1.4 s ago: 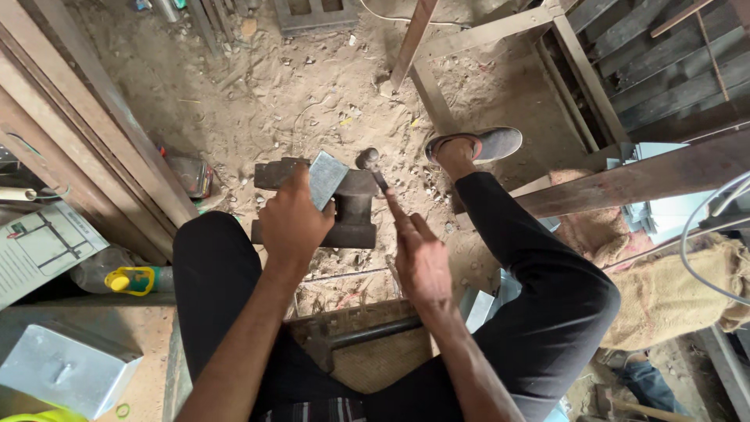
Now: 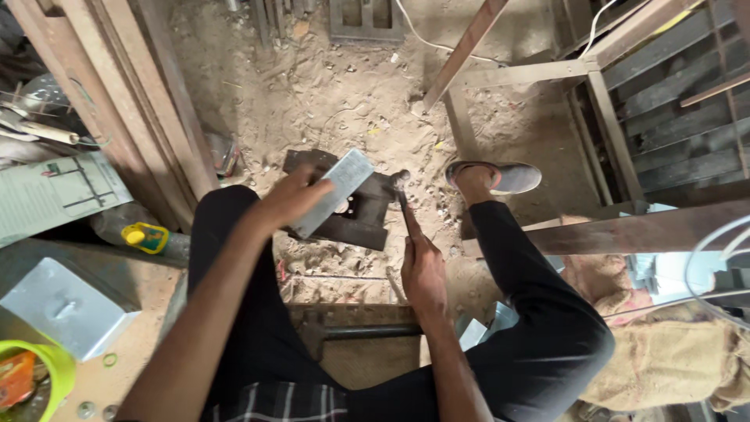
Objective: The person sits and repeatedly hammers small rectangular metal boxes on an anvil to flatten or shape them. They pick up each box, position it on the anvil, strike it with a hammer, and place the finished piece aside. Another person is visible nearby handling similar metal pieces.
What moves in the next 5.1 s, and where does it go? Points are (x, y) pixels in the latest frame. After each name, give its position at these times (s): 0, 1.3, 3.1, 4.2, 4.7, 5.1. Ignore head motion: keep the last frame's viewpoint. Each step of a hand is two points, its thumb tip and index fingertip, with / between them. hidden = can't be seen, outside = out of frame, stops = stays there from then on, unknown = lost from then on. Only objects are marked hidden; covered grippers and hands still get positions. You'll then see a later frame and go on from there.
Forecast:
small ball-peen hammer: (408, 215) (359, 210) (396, 221) (386, 228) stops
rectangular sheet-metal box: (332, 193) (336, 192) (335, 195) (14, 293) outside (13, 279)
left hand: (338, 195)/(320, 170) (349, 234)/(306, 184) (331, 187)/(304, 146) (45, 298)/outside (52, 263)/outside unknown
right hand: (408, 238)/(410, 203) (384, 244)/(369, 206) (384, 248)/(402, 218) (383, 244)/(392, 215) stops

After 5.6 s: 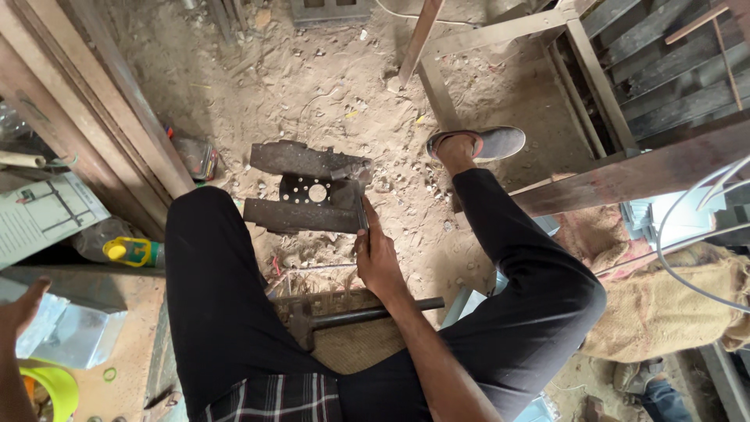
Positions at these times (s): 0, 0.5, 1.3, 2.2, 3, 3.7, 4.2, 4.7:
left hand: (70, 257)/(46, 287) (117, 232)/(68, 232) (336, 217)/(325, 178) (334, 216)/(325, 180) (331, 209)/(325, 181) (334, 210)/(329, 182) (333, 211)/(333, 198) (332, 209)/(332, 197)

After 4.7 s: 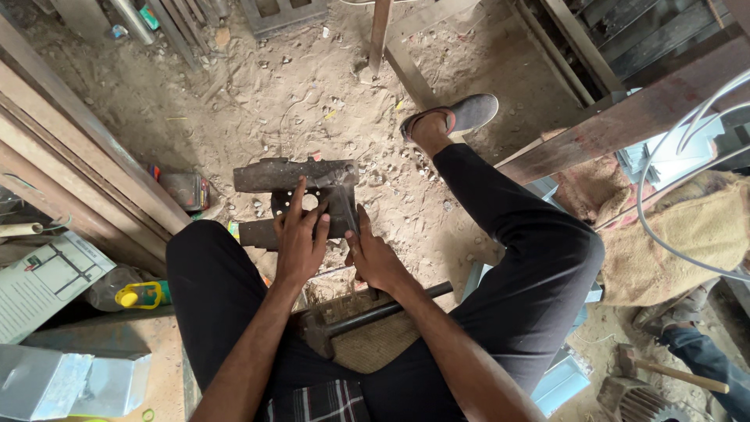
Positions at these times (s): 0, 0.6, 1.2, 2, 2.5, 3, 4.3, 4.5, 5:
small ball-peen hammer: (350, 216) (348, 217) (349, 221) (349, 221) (349, 221) (349, 221) (349, 221) (349, 221) (370, 208)
rectangular sheet-metal box: hidden hidden (564, 229) (564, 229) (563, 222) (566, 216) (274, 201) (280, 195) (290, 187)
left hand: (325, 216)/(324, 204) (324, 221)/(323, 202) (330, 231)/(319, 199) unknown
right hand: (346, 233)/(362, 206) (342, 233)/(359, 205) (582, 270)/(584, 246) (549, 215)/(581, 197) (566, 236)/(568, 228) (579, 218)/(582, 215) (331, 248)/(333, 213) (361, 226)/(374, 184) (370, 223)/(374, 199)

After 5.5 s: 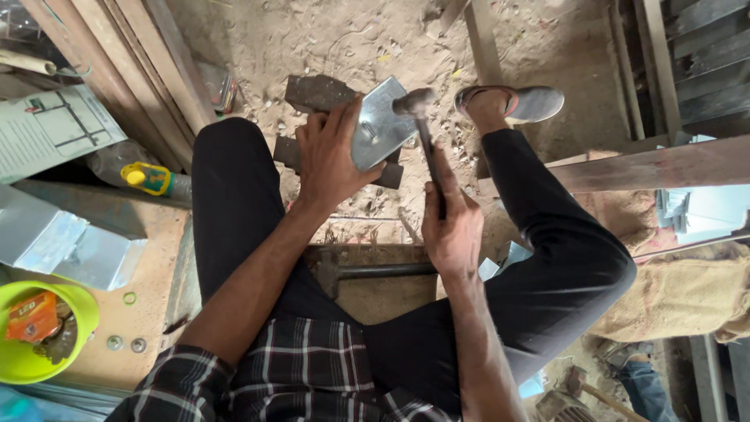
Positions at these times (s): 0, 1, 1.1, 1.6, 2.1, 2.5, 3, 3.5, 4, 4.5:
small ball-peen hammer: (429, 152) (392, 157) (392, 155) (437, 150) (483, 150) (421, 249) (385, 262) (384, 264) (387, 264) (480, 187)
thin metal rod: (361, 218) (361, 218) (361, 218) (361, 218) (379, 221) (373, 216) (367, 218) (367, 217) (366, 218) (392, 211)
left hand: (380, 172)/(355, 99) (380, 169)/(346, 101) (379, 169)/(346, 101) (389, 177)/(370, 146) (382, 222)/(374, 233) (372, 210)/(374, 214) (370, 205)/(372, 208) (367, 204)/(371, 206) (363, 193)/(364, 196) (400, 224)/(403, 212)
right hand: (430, 183)/(441, 146) (401, 189)/(407, 150) (402, 188)/(408, 150) (434, 178)/(445, 158) (471, 182)/(487, 165) (435, 284)/(432, 245) (402, 300)/(393, 255) (409, 309)/(396, 261) (410, 304)/(398, 262) (448, 221)/(455, 215)

